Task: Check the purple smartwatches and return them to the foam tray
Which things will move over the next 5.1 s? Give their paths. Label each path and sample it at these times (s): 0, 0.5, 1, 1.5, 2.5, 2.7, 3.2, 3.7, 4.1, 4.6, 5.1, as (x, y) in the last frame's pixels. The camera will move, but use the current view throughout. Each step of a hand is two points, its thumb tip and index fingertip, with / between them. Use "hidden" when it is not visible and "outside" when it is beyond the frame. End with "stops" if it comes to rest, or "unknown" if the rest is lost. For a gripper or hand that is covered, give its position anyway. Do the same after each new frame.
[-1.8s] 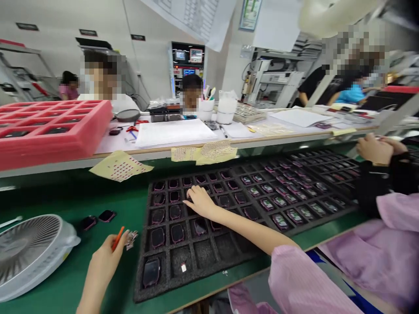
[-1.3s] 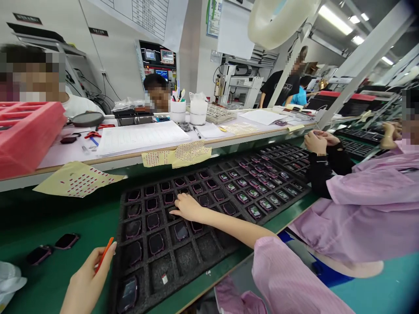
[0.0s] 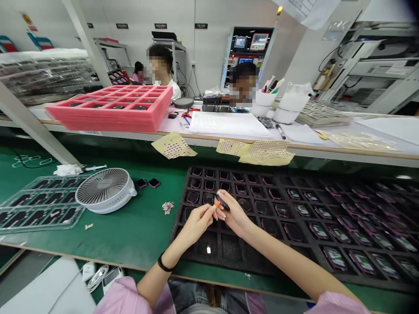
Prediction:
orange pry stick: (215, 205) (214, 205) (194, 203) (166, 204) (228, 211) (228, 211) (227, 212) (214, 212) (166, 205) (156, 214) (155, 209)
purple smartwatch: (244, 204) (244, 204) (244, 204) (242, 205) (235, 208) (235, 208) (233, 209) (226, 220) (242, 199) (244, 202) (244, 202)
left hand: (216, 206)/(215, 219) (215, 206)/(215, 220) (204, 199)/(199, 209) (171, 203)/(169, 211) (227, 213)/(228, 225) (227, 213)/(228, 226) (228, 213)/(227, 227) (226, 213)/(221, 221) (174, 203)/(169, 214) (174, 206)/(168, 199) (171, 198)/(168, 192)
right hand: (217, 193)/(218, 197) (214, 194)/(217, 202) (215, 195)/(214, 195) (228, 196)/(228, 195) (230, 198)/(229, 202) (229, 196)/(231, 205) (226, 197)/(229, 204) (220, 205)/(220, 205) (241, 193)/(240, 193) (251, 198)/(251, 199) (255, 200)/(261, 206)

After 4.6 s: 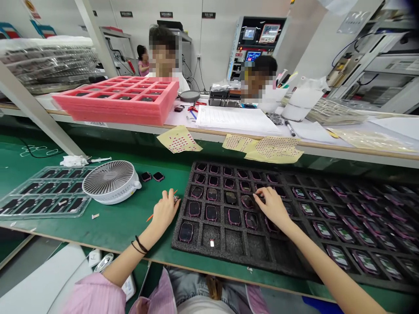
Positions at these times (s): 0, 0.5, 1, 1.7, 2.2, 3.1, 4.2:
orange pry stick: (161, 207) (160, 202) (221, 197) (229, 201) (230, 208) (175, 194) (228, 209)
purple smartwatch: (262, 201) (270, 203) (246, 193) (241, 196) (234, 204) (261, 193) hidden
purple smartwatch: (288, 208) (288, 208) (288, 208) (288, 208) (288, 208) (288, 208) (274, 206)
left hand: (178, 199)/(172, 192) (175, 192)/(172, 186) (219, 199)/(223, 205) (227, 202)/(227, 215) (230, 209)/(229, 223) (184, 193)/(176, 203) (227, 210)/(231, 220)
right hand: (256, 195)/(256, 196) (260, 196)/(266, 203) (243, 185)/(240, 187) (232, 185)/(231, 191) (230, 195)/(225, 193) (254, 190)/(255, 189) (270, 200)/(268, 191)

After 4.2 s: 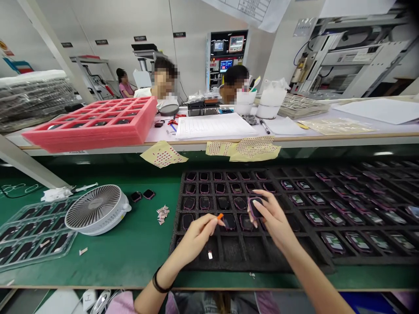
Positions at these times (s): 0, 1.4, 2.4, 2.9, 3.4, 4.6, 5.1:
orange pry stick: (218, 218) (228, 224) (180, 213) (155, 210) (206, 200) (201, 194) (201, 194)
purple smartwatch: (254, 209) (235, 221) (251, 204) (277, 201) stops
stack of purple smartwatches: hidden hidden hidden hidden hidden (281, 209) (271, 221)
left hand: (216, 220)/(223, 229) (230, 225)/(231, 243) (193, 212)/(185, 222) (163, 208)/(157, 208) (207, 201)/(209, 201) (287, 219)/(287, 207) (267, 227)/(270, 219)
right hand: (255, 201)/(254, 192) (231, 208)/(230, 213) (254, 196)/(252, 192) (272, 194)/(272, 198) (297, 218)/(297, 218) (312, 223)/(309, 215) (308, 223)/(304, 216)

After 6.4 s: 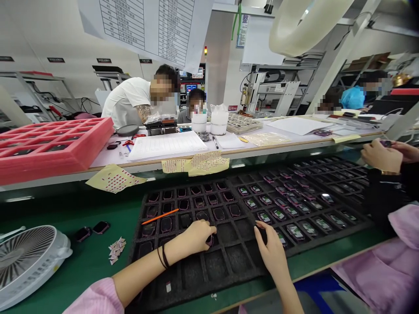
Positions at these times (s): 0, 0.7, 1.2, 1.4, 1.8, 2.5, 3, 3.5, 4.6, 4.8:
stack of purple smartwatches: (210, 239) (191, 242) (190, 241) (186, 253) (173, 256) (173, 252) (176, 251) (179, 256) (173, 258) (174, 257)
left hand: (207, 245)/(214, 236) (184, 250)/(195, 238) (191, 250)/(193, 233) (179, 263)/(189, 247) (155, 268)/(157, 238) (120, 246)/(122, 248) (163, 247)/(166, 241) (166, 247)/(170, 244) (136, 252)/(138, 250) (116, 259)/(116, 259)
right hand: (256, 229)/(255, 224) (259, 230)/(258, 225) (207, 244)/(205, 229) (179, 258)/(180, 236) (172, 245)/(167, 240) (175, 240)/(167, 237) (178, 244)/(176, 231) (176, 254)/(180, 234) (171, 251)/(179, 228) (174, 247)/(180, 226)

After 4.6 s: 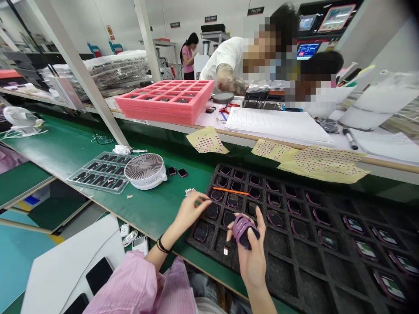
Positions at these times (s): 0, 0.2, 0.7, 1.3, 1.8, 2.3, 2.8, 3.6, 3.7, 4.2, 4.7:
stack of purple smartwatches: (245, 230) (246, 229) (248, 229) (249, 232) (253, 235) (251, 231) (250, 231) (242, 241) (241, 241) (231, 255) (225, 253)
left hand: (211, 203)/(210, 202) (191, 197)/(190, 197) (195, 193)/(198, 195) (245, 218)/(242, 219) (246, 223)/(250, 220) (226, 218)/(231, 210) (192, 192)/(190, 194) (235, 238)/(239, 239) (234, 238)/(239, 240) (226, 256)/(224, 255) (223, 260)/(222, 243)
right hand: (249, 225)/(256, 209) (252, 224)/(256, 208) (256, 225)/(258, 208) (251, 230)/(261, 212) (255, 232)/(266, 215) (254, 228)/(263, 210) (253, 226)/(259, 210) (243, 224)/(233, 233) (243, 225)/(232, 233) (230, 239)/(220, 249) (224, 239)/(213, 241)

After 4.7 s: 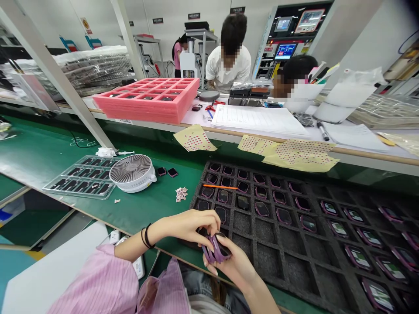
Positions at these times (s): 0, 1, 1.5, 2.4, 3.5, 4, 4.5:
stack of purple smartwatches: (215, 248) (227, 232) (225, 237) (218, 243) (244, 228) (243, 231) (257, 235)
left hand: (213, 254)/(213, 238) (187, 189)/(189, 191) (218, 229)/(224, 232) (220, 240)/(221, 223) (249, 242)/(257, 221) (244, 247)/(251, 223) (223, 212)/(226, 208)
right hand: (214, 234)/(204, 238) (230, 219)/(213, 211) (226, 221)/(219, 231) (220, 229)/(205, 221) (243, 227)/(237, 216) (242, 234)/(241, 221) (247, 238)/(247, 222)

